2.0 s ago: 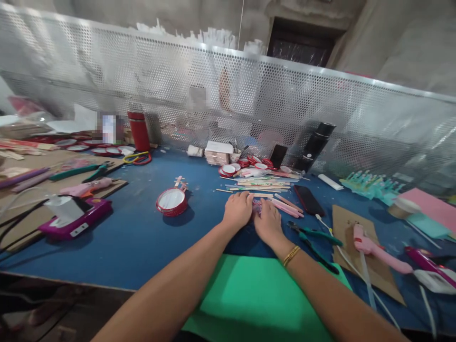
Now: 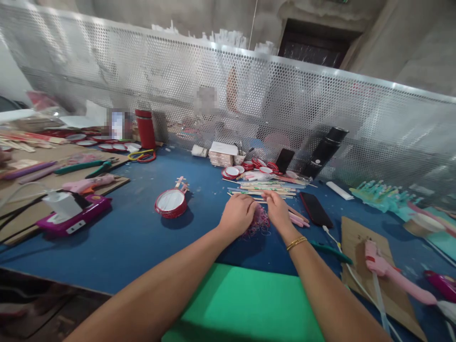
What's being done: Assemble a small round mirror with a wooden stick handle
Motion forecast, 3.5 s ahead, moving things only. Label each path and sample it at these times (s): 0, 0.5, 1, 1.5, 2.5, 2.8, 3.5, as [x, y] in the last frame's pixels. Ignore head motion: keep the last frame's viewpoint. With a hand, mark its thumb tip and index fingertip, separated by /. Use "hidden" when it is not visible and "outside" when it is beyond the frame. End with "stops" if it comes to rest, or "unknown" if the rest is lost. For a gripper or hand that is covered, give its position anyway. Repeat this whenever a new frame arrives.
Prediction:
small round red-rimmed mirror: [232, 172] [232, 172] [232, 172] [231, 173] [244, 197] [240, 190] [228, 183]
pile of pink and purple rubber bands: [257, 219] [246, 218] [246, 218] [246, 218] [246, 218] [246, 218] [240, 216]
left hand: [258, 202]/[259, 206] [285, 236]/[277, 236] [285, 235]/[280, 233] [275, 222]/[272, 227] [250, 191]/[249, 189] [243, 186]/[239, 184] [231, 184]/[227, 179]
right hand: [270, 196]/[263, 191] [238, 190]/[239, 191] [241, 190]/[237, 189] [236, 178]/[235, 178] [261, 201]/[260, 190] [273, 198]/[271, 193] [226, 222]/[231, 209]

